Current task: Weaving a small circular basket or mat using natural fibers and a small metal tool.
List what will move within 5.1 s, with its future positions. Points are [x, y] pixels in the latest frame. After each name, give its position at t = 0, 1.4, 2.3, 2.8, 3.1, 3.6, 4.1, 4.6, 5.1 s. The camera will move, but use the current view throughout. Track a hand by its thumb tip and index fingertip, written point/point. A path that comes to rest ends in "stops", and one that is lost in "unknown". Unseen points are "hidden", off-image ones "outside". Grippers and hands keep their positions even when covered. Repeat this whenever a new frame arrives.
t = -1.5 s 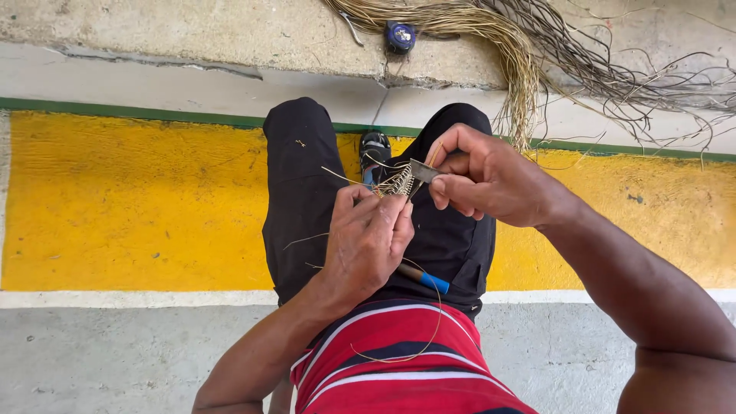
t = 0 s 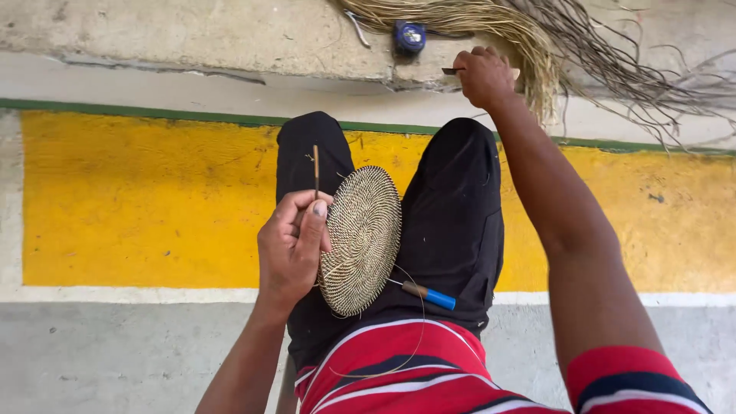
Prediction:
round woven fiber mat: [360, 240] [367, 227] [383, 218] [381, 208] [377, 207] [384, 211] [382, 208] [384, 191] [384, 198]
small wooden-handled knife: [477, 71] [452, 43] stops
long thin fiber strand: [319, 247] [381, 217] [393, 241] [393, 235] [393, 234] [393, 238] [393, 236] [397, 239] [400, 244]
left hand: [321, 209]/[329, 205] [376, 233]/[374, 219] [393, 259]/[384, 240] [388, 242]/[379, 240] [385, 244]/[376, 242] [389, 250]/[381, 249] [392, 245]/[379, 246] [404, 222]/[394, 221] [401, 219]/[391, 215]
right hand: [463, 73]/[462, 71] [404, 184]/[390, 181] [432, 167]/[415, 161] [395, 214]/[384, 199] [396, 211]/[381, 201] [407, 194]/[396, 192] [424, 156]/[415, 167] [422, 168]/[417, 192] [408, 171]/[392, 166]

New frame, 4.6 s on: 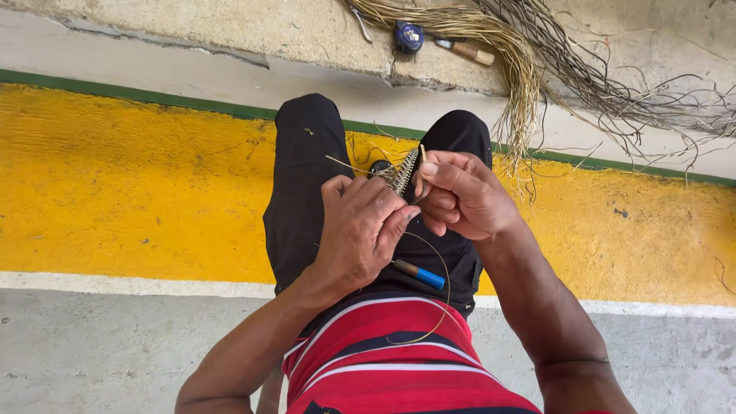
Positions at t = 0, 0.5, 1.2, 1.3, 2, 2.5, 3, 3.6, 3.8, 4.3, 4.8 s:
round woven fiber mat: [397, 184] [396, 191] [366, 214] [365, 215] [348, 217] [375, 222] [394, 205] [395, 202] [395, 202] [406, 200] [406, 204]
long thin fiber strand: [407, 230] [408, 235] [326, 256] [322, 258] [312, 263] [395, 183] [410, 273] [398, 270] [396, 266] stops
left hand: [416, 214]/[405, 212] [412, 211]/[402, 207] [305, 199]/[319, 222] [301, 204]/[314, 229] [293, 226]/[299, 232] [366, 220]/[352, 198] [374, 286]/[373, 259] [373, 264]/[373, 254] [372, 271]/[377, 253] [371, 272]/[363, 260] [382, 264]/[374, 254]
right hand: [433, 166]/[427, 187] [420, 167]/[405, 162] [424, 209]/[419, 203] [413, 232]/[408, 225] [321, 293]/[332, 260] [400, 264]/[398, 247] [422, 281]/[412, 268] [408, 279]/[402, 267] [409, 273]/[401, 262] [399, 275]/[395, 261] [401, 282]/[394, 267]

